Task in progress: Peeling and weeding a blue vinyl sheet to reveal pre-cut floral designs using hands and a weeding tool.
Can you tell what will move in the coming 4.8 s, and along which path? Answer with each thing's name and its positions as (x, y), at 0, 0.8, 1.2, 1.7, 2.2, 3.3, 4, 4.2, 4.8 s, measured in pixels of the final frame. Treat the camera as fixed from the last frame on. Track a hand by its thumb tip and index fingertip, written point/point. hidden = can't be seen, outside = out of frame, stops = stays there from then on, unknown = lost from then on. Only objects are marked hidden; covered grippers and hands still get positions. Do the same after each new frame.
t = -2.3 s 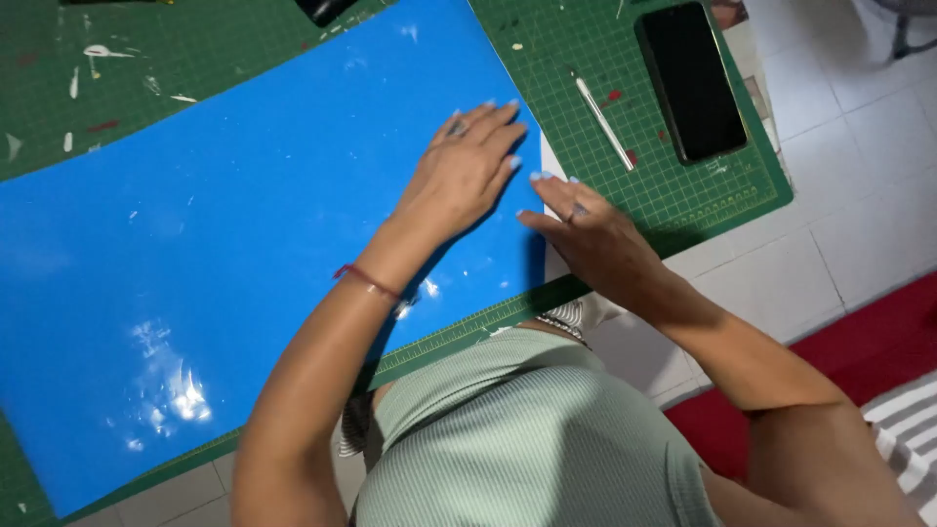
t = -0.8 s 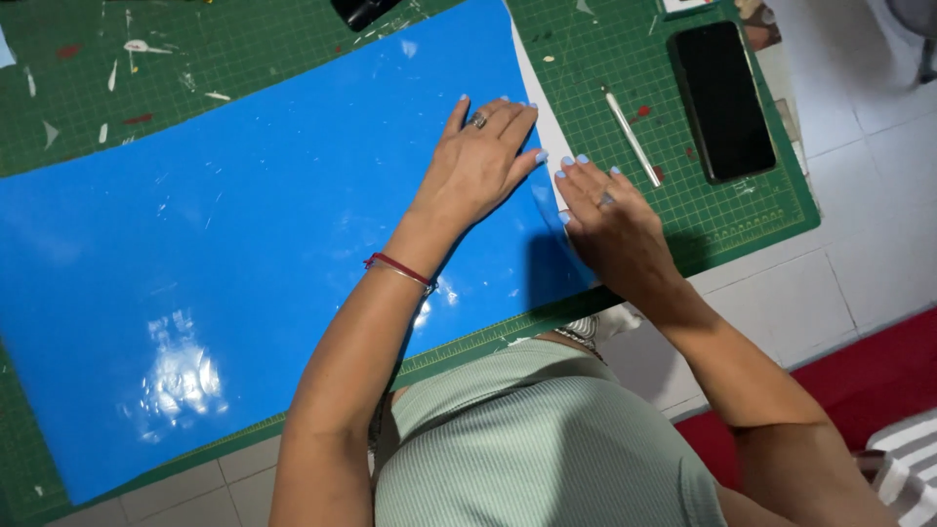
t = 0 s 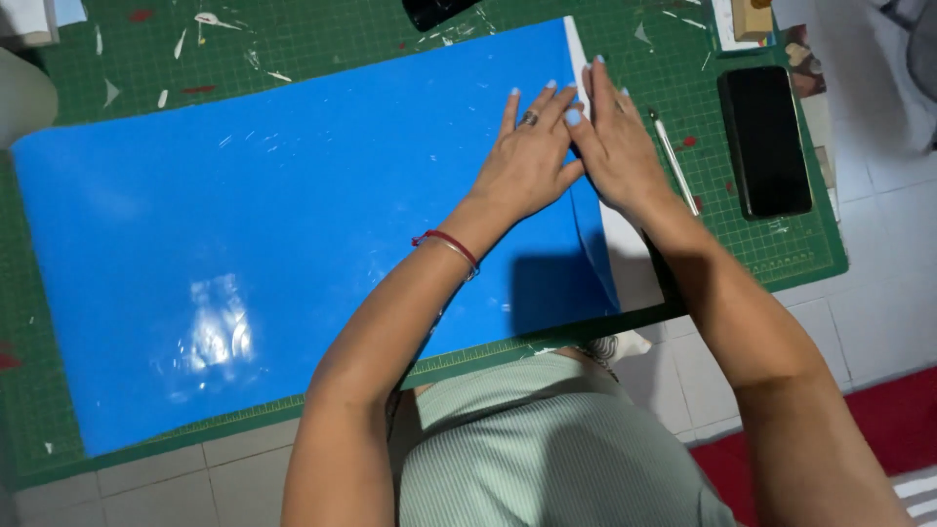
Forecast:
left hand: (589, 161)/(582, 104) (559, 183)/(556, 121) (537, 187)/(532, 124) (518, 196)/(513, 116) (513, 188)/(513, 109) (468, 203)/(470, 116) (471, 198)/(471, 109) stops
right hand: (573, 116)/(595, 60) (591, 125)/(591, 88) (587, 126)/(591, 87) (588, 126)/(591, 88) (587, 125)/(591, 91) (588, 126)/(590, 92) (585, 136)/(586, 101) (565, 203)/(571, 141) (584, 202)/(581, 151)

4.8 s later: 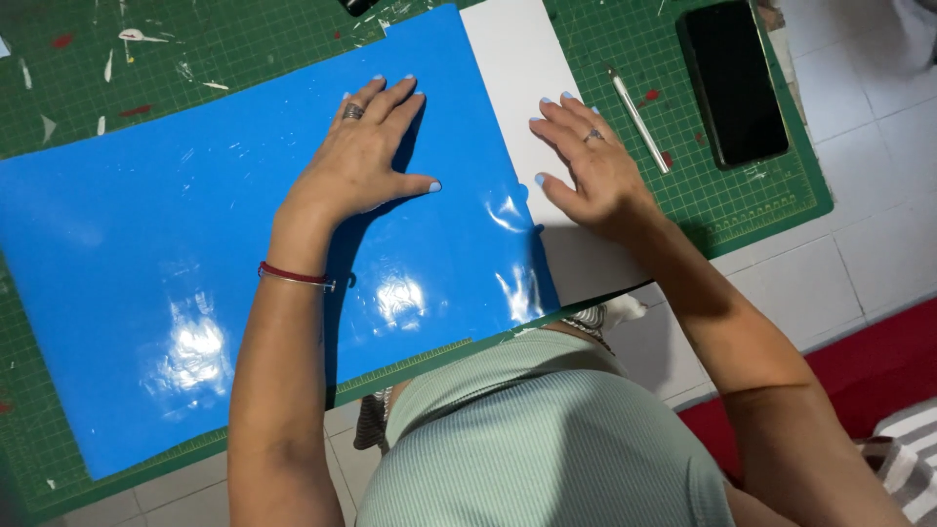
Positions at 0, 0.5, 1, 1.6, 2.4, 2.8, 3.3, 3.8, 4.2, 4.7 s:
glossy blue vinyl sheet: (272, 240) (270, 241) (270, 244) (263, 252) (270, 260) (266, 258) (262, 255) (265, 253) (269, 252) (273, 251)
left hand: (435, 187)/(419, 93) (433, 187)/(418, 92) (432, 187)/(416, 92) (432, 194)/(415, 92) (430, 196)/(402, 77) (422, 164)/(388, 79) (429, 165)/(458, 151) (465, 194)/(482, 174) (496, 204)/(487, 171) (508, 217)/(481, 169)
right hand: (545, 178)/(536, 124) (561, 179)/(524, 175) (560, 177)/(525, 175) (449, 155)/(434, 132) (399, 9)/(389, 16) outside outside outside outside outside

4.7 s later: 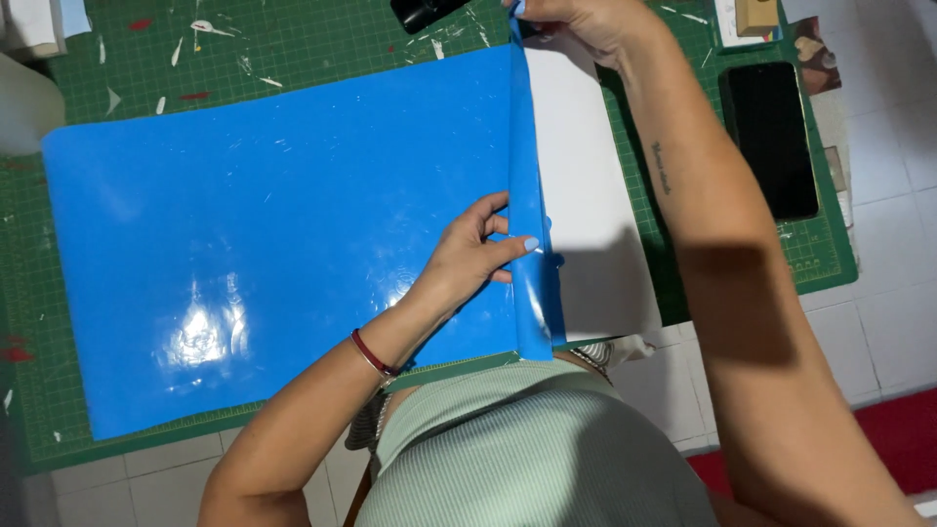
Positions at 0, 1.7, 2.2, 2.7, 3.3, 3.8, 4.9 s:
left hand: (534, 242)/(513, 191) (535, 250)/(517, 199) (531, 296)/(519, 251) (528, 327)/(529, 315) (526, 327)/(519, 320) (527, 327)/(520, 320) (522, 270)/(500, 197)
right hand: (517, 12)/(511, 3) (496, 29)/(488, 42) unknown

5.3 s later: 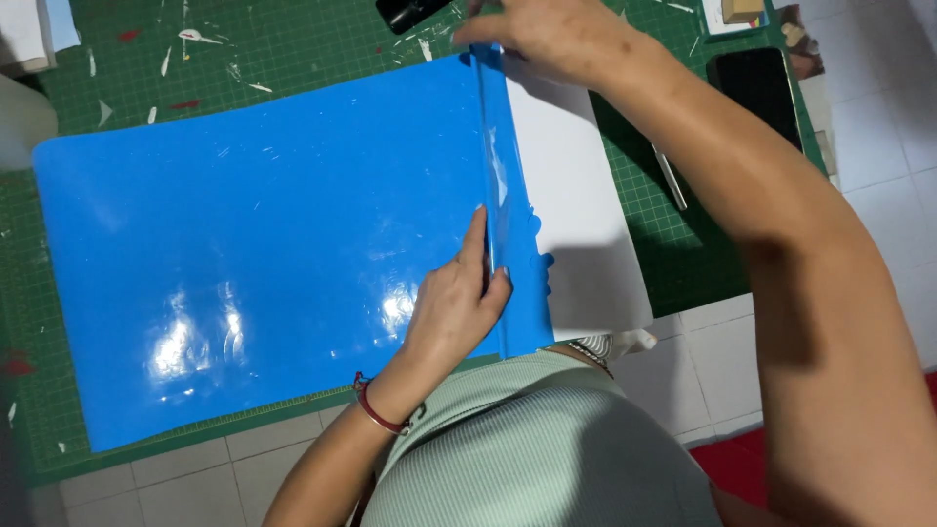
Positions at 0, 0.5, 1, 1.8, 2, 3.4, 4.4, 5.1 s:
left hand: (503, 272)/(478, 208) (504, 279)/(481, 218) (482, 274)/(503, 226) (520, 314)/(505, 262) (522, 326)/(509, 272) (531, 333)/(520, 274) (499, 292)/(514, 196) (500, 110)/(480, 136)
right hand: (488, 45)/(460, 32) (482, 51)/(475, 40) (493, 63)/(485, 54) (487, 82)/(495, 57) (490, 92)/(492, 57) (488, 124)/(490, 65) (491, 115)/(490, 61) (530, 222)/(542, 163)

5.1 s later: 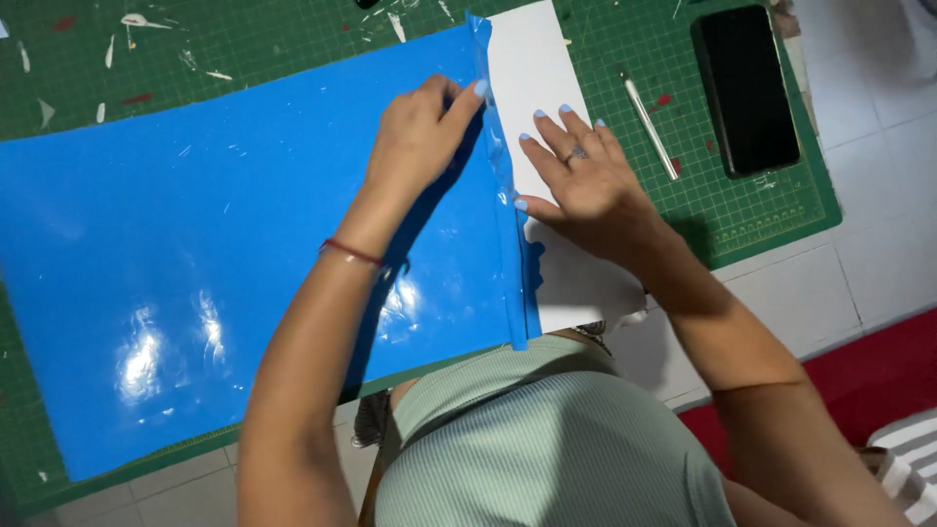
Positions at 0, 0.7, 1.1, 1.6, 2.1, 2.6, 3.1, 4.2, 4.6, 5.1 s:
silver craft knife weeding tool: (650, 126) (650, 126) (650, 126) (650, 126) (649, 105) (648, 83) (554, 50) (532, 60) stops
left hand: (480, 89)/(460, 118) (462, 87)/(456, 88) (451, 91)/(440, 62) (448, 73)/(437, 38) (435, 79)/(445, 67) (453, 98)/(446, 62) (450, 100)/(445, 62) (420, 125)/(405, 68) (400, 137)/(381, 80) (395, 140)/(366, 90)
right hand: (519, 206)/(527, 143) (524, 186)/(527, 140) (525, 184)/(528, 138) (543, 167)/(535, 125) (579, 136)/(575, 91) (670, 107)/(672, 88) (539, 83)/(534, 51) (513, 105)/(499, 88) stops

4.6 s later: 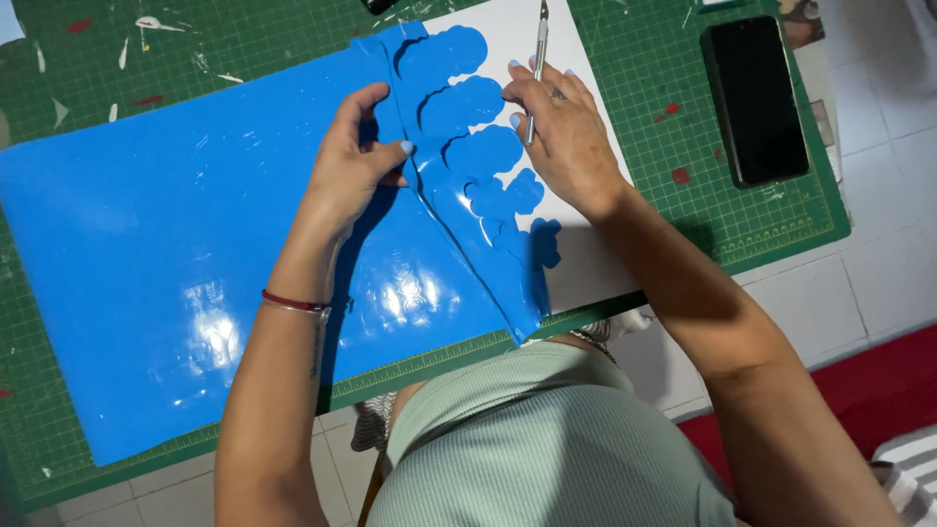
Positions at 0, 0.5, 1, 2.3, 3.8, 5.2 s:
left hand: (406, 144)/(389, 87) (401, 147)/(373, 97) (433, 178)/(384, 126) (407, 222)/(396, 189) (409, 164)/(420, 179) (364, 186)/(376, 190)
right hand: (520, 113)/(507, 101) (516, 112)/(507, 98) (473, 165)/(509, 76) (482, 146)/(509, 80) (485, 153)/(506, 78) (483, 154)/(507, 82)

